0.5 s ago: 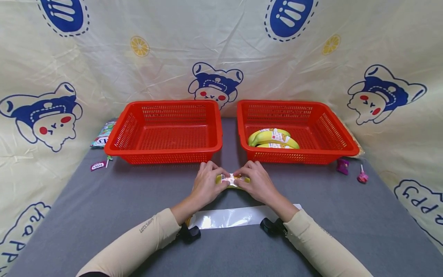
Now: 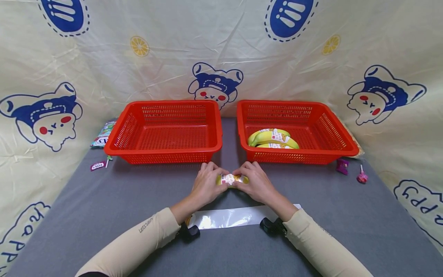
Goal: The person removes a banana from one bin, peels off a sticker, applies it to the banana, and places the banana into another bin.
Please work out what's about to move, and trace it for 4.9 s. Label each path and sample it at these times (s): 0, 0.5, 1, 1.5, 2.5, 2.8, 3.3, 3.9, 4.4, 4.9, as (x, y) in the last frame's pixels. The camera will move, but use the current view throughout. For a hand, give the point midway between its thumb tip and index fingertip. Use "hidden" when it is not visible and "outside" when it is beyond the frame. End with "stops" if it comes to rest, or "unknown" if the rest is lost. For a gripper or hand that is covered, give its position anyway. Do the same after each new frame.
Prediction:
yellow banana with sticker: (232, 180) (231, 181) (231, 182) (231, 182) (231, 182) (231, 182) (233, 184) (233, 184) (233, 183) (237, 160)
left hand: (236, 179) (233, 179) (233, 181) (233, 181) (232, 181) (230, 181) (222, 184) (220, 185) (220, 184) (221, 164)
right hand: (240, 180) (243, 181) (240, 181) (241, 182) (242, 182) (242, 181) (273, 166) (306, 152) stops

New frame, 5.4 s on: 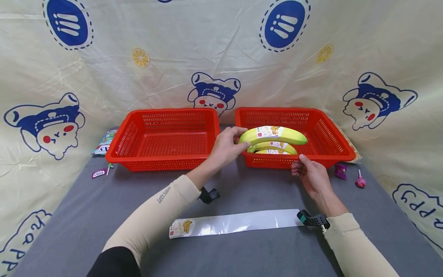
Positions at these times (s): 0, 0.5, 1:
yellow banana with sticker: (273, 133) (286, 136) (284, 146)
left hand: (255, 137) (274, 138) (275, 146)

